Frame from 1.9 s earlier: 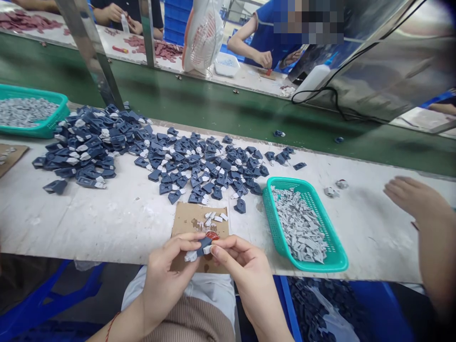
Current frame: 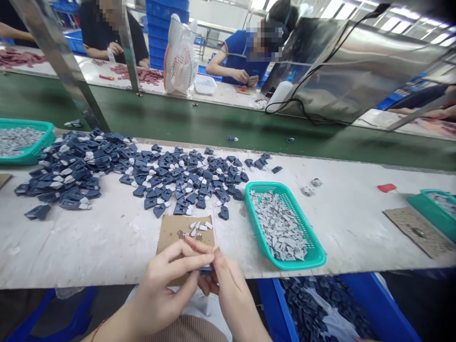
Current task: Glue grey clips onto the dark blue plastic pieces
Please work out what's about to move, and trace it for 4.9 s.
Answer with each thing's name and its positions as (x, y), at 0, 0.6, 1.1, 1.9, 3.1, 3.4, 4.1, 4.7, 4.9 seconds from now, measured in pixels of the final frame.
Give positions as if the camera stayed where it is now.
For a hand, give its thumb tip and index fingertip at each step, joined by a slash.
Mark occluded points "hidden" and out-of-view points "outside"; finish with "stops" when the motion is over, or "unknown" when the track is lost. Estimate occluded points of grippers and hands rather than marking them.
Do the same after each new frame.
dark blue plastic piece: (205, 269) (184, 148) (167, 145) (121, 139) stops
dark blue plastic piece: (233, 139) (233, 139) (233, 139) (189, 145) (187, 258) (186, 261) (188, 263) (195, 261) (196, 259)
small grey clip: hidden hidden (287, 204) (221, 243) (195, 261) (192, 261) (192, 262) (199, 258) (198, 256)
left hand: (194, 266)/(216, 258) (178, 147)/(178, 149) (200, 132)/(197, 128) (200, 152)/(192, 144) (183, 263)/(185, 259) (182, 265)/(186, 260) (185, 262)/(187, 260) (193, 261)/(194, 255) (192, 260)/(202, 249)
right hand: (216, 243)/(191, 240) (280, 208)/(274, 211) (289, 202)/(285, 205) (224, 239)/(223, 243) (196, 255)/(198, 256) (194, 256)/(195, 255) (194, 249)/(192, 249) (202, 236)/(180, 239) (213, 233)/(182, 238)

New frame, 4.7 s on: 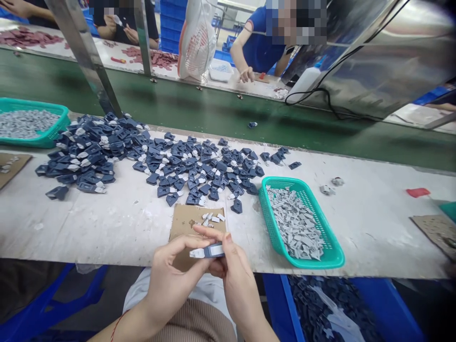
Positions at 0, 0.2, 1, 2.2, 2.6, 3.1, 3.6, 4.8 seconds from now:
dark blue plastic piece: (207, 252) (208, 249) (185, 164) (157, 120) stops
dark blue plastic piece: (252, 124) (252, 124) (252, 124) (227, 117) (224, 136) (185, 224) (182, 244) (197, 251)
small grey clip: hidden hidden hidden (283, 206) (291, 207) (237, 236) (215, 243) (205, 251)
left hand: (209, 252)/(211, 246) (209, 251)/(221, 241) (200, 163)/(195, 162) (233, 118)/(230, 115) (224, 136)/(227, 134) (184, 225)/(182, 221) (179, 246)/(179, 241) (191, 254)/(193, 254)
right hand: (220, 228)/(196, 229) (232, 226)/(197, 228) (302, 199)/(292, 196) (286, 203)/(281, 207) (291, 205)/(288, 202) (239, 235)/(236, 232) (216, 241)/(220, 243) (206, 247)/(211, 248)

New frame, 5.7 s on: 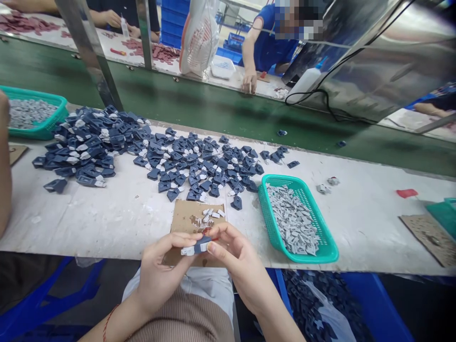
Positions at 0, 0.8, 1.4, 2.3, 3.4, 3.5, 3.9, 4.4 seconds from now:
dark blue plastic piece: (197, 247) (203, 249) (207, 245) (191, 219) (176, 120) stops
dark blue plastic piece: (282, 133) (282, 133) (282, 133) (282, 133) (282, 133) (282, 133) (294, 95) (205, 206)
small grey clip: (204, 247) (212, 246) (217, 245) hidden hidden hidden hidden hidden
small grey clip: hidden hidden hidden hidden hidden (284, 185) (292, 203) (240, 235)
left hand: (193, 248)/(195, 250) (203, 249)/(205, 248) (210, 249)/(215, 240) (206, 217)/(214, 214) (234, 117)/(232, 112) (243, 120)/(242, 115) (246, 124)/(244, 121) (204, 206)/(201, 199)
right hand: (207, 241)/(209, 237) (209, 233)/(200, 242) (220, 225)/(203, 239) (289, 209)/(278, 206) (285, 192)/(279, 193) (291, 190)/(282, 186) (293, 203)/(287, 202) (243, 236)/(238, 235)

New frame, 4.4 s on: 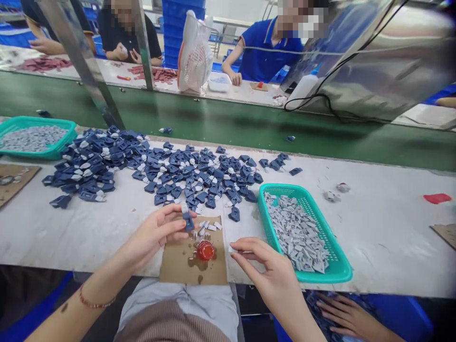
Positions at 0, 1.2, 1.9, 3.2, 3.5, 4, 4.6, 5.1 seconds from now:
dark blue plastic piece: (187, 219) (177, 260) (183, 264) (182, 270) (191, 267) (195, 280) (212, 273) (179, 170)
small grey clip: (232, 249) (210, 251) (195, 263) hidden hidden (199, 292) hidden hidden
left hand: (192, 218)/(191, 212) (183, 265)/(180, 255) (189, 266)/(187, 259) (185, 273)/(188, 267) (159, 265)/(164, 252) (193, 290)/(198, 280) (200, 279)/(228, 277) (185, 167)/(185, 166)
right hand: (235, 250)/(230, 248) (215, 252)/(208, 252) (200, 264)/(193, 264) (182, 260)/(173, 249) (188, 262)/(175, 259) (196, 172)/(197, 176) (231, 255)/(195, 240) (285, 208)/(279, 208)

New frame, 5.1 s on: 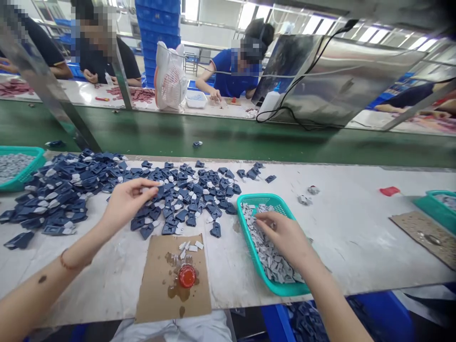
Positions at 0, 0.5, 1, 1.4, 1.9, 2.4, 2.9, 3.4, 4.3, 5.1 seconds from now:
dark blue plastic piece: (159, 188) (162, 137) (39, 139) stops
dark blue plastic piece: (197, 143) (197, 143) (197, 133) (189, 140) (139, 249) (140, 281) (152, 294) (150, 299) (136, 309) (124, 309)
small grey clip: hidden (253, 219) (264, 216) (252, 233) (188, 278) (185, 277) (176, 292) (165, 298) (169, 298) (168, 295)
left hand: (158, 188)/(159, 186) (162, 139)/(159, 139) (189, 144)/(187, 142) (182, 156)/(176, 154) (152, 246)/(156, 239) (151, 282)/(154, 272) (160, 294)/(161, 289) (158, 302)/(159, 298) (166, 304)/(165, 296) (168, 299)/(169, 290)
right hand: (259, 219)/(254, 218) (256, 216)/(255, 220) (266, 209)/(263, 211) (255, 230)/(254, 232) (188, 273)/(194, 279) (185, 272)/(192, 277) (177, 288)/(181, 289) (169, 294)/(170, 296) (168, 278)/(161, 277) (159, 275)/(152, 281)

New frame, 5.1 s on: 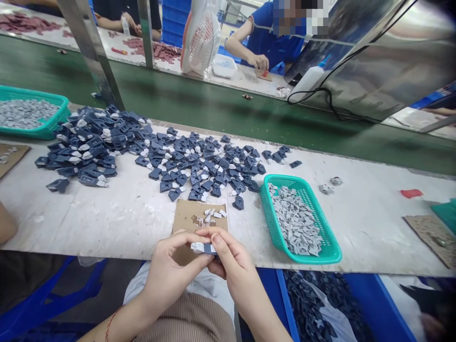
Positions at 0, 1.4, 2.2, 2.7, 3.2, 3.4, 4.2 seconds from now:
dark blue plastic piece: (205, 248) (200, 154) (194, 102) (196, 97) stops
dark blue plastic piece: hidden hidden hidden (212, 147) (213, 155) (203, 180) (192, 237)
small grey clip: hidden hidden (299, 200) (294, 211) (290, 213) (291, 212) (220, 236)
left hand: (209, 252)/(211, 244) (188, 160)/(183, 155) (196, 112)/(192, 109) (216, 151)/(215, 150) (220, 155)/(212, 149) (210, 184)/(207, 177) (190, 239)/(196, 235)
right hand: (210, 230)/(196, 236) (286, 203)/(277, 204) (302, 200)/(296, 201) (299, 210)/(294, 210) (293, 212)/(290, 212) (294, 210)/(291, 213) (221, 233)/(228, 241)

